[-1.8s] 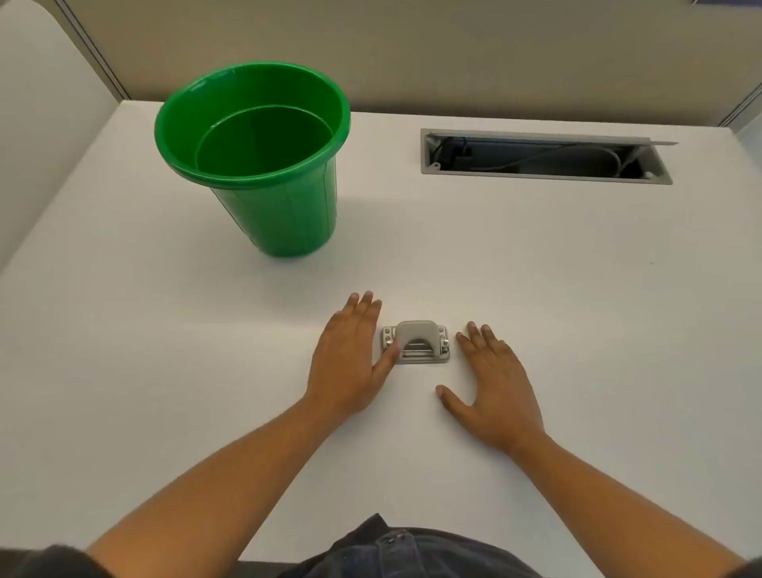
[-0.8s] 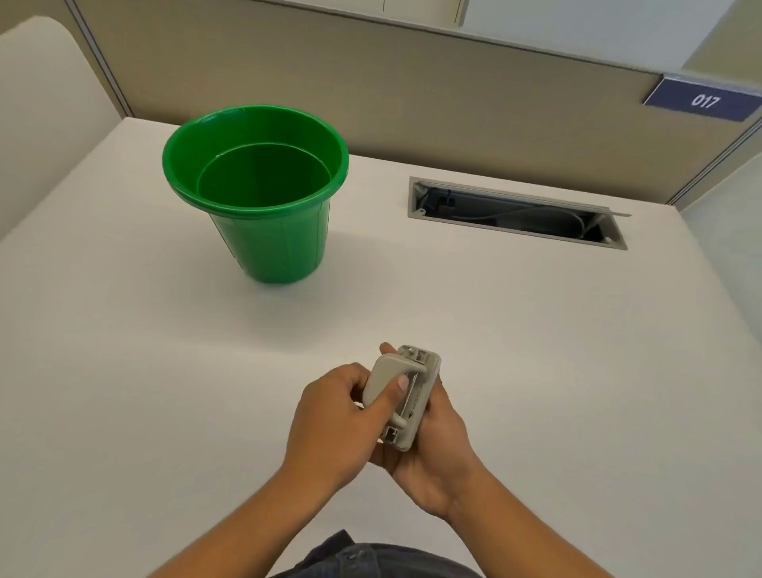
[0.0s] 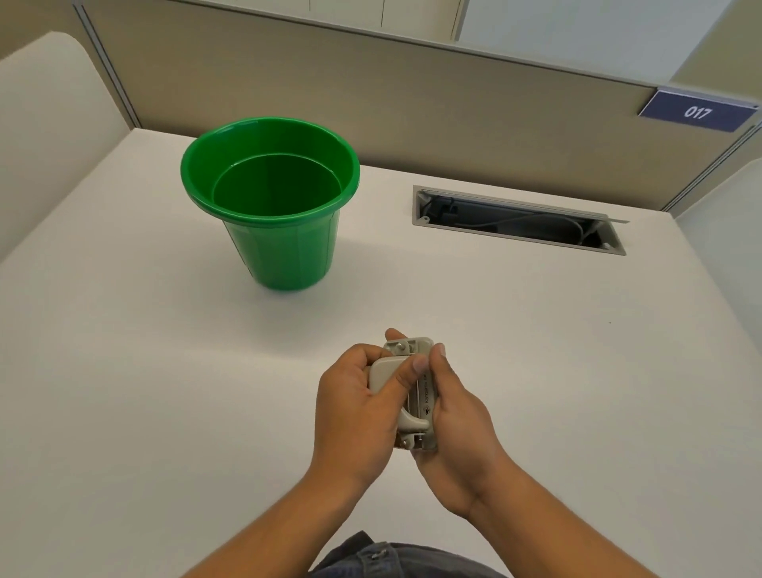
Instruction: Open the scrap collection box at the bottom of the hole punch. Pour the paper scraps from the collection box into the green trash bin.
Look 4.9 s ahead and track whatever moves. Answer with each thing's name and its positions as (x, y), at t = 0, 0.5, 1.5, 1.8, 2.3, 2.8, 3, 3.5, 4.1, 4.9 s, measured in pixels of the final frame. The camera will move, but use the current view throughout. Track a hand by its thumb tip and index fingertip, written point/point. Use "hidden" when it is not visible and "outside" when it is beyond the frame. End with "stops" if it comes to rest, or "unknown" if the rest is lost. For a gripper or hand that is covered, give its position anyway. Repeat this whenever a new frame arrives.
grey hole punch: (407, 392) (410, 398) (386, 350) (386, 349) (390, 348) (404, 352) (401, 353) (366, 345) (346, 340) (314, 312)
clear plastic scrap collection box: hidden hidden hidden hidden hidden (437, 358) (437, 356) (428, 359) (425, 355) (305, 133)
left hand: (422, 352)/(409, 362) (430, 355)/(408, 366) (400, 299)/(382, 316) (399, 300)/(380, 318) (400, 299)/(381, 320) (410, 308)/(401, 321) (405, 308)/(400, 321) (348, 300)/(383, 298) (324, 312)/(372, 313) (289, 278)/(339, 292)
right hand: (436, 346)/(388, 337) (434, 349)/(383, 344) (400, 402)/(362, 347) (398, 407)/(362, 352) (389, 405)/(367, 350) (436, 310)/(379, 318) (442, 313)/(386, 317) (450, 315)/(388, 317) (443, 312)/(385, 314) (291, 83)/(292, 129)

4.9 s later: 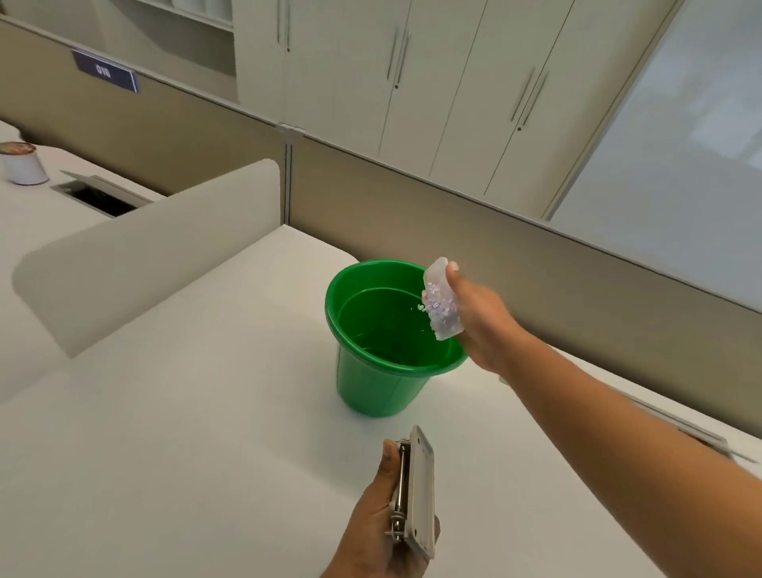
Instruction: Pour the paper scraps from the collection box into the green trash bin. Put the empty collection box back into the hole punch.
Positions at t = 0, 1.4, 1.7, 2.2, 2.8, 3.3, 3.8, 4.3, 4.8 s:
grey hole punch: (414, 492) (401, 482) (419, 484) outside outside outside outside outside (496, 567)
clear plastic scrap collection box: (442, 299) (445, 279) (515, 309) outside hidden hidden hidden hidden hidden
left hand: (397, 443)/(438, 469) (385, 437)/(422, 444) (401, 434)/(438, 439) (525, 537)/(515, 545) outside outside (475, 561)/(477, 574) outside outside
right hand: (446, 263)/(429, 289) (456, 260)/(447, 273) (555, 290)/(513, 291) (573, 551)/(503, 517) outside outside outside outside outside

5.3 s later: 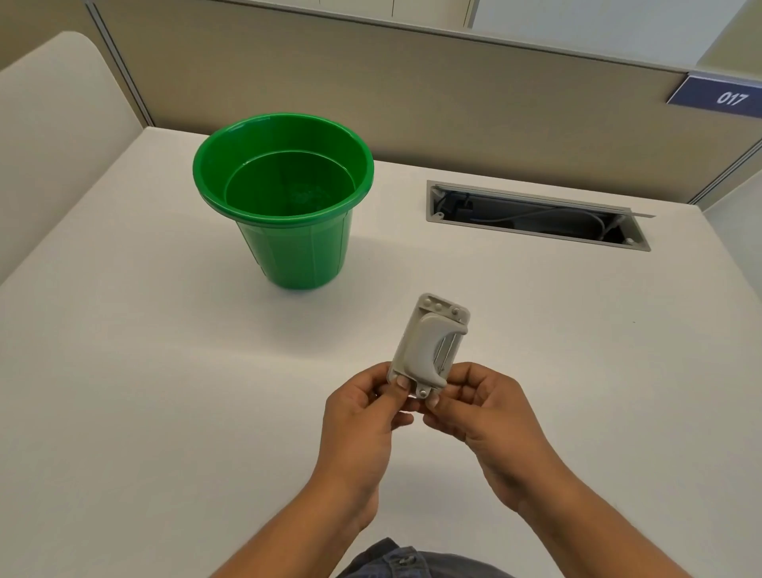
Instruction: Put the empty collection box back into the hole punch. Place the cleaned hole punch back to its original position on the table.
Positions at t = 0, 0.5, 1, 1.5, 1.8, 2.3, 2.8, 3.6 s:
grey hole punch: (430, 346) (435, 369) (432, 383) (422, 379) (419, 374) stops
left hand: (403, 373)/(418, 363) (395, 359)/(413, 364) (396, 365)/(402, 372) (411, 365)/(400, 367) (408, 363)/(385, 362) (405, 360)/(386, 361) (405, 361)/(386, 361) (395, 358)/(386, 362)
right hand: (425, 394)/(424, 379) (478, 335)/(448, 339) (465, 365)/(445, 370) (439, 369)/(433, 376) (432, 365)/(439, 363) (431, 366)/(441, 362) (431, 363)/(444, 357) (438, 360)/(443, 356)

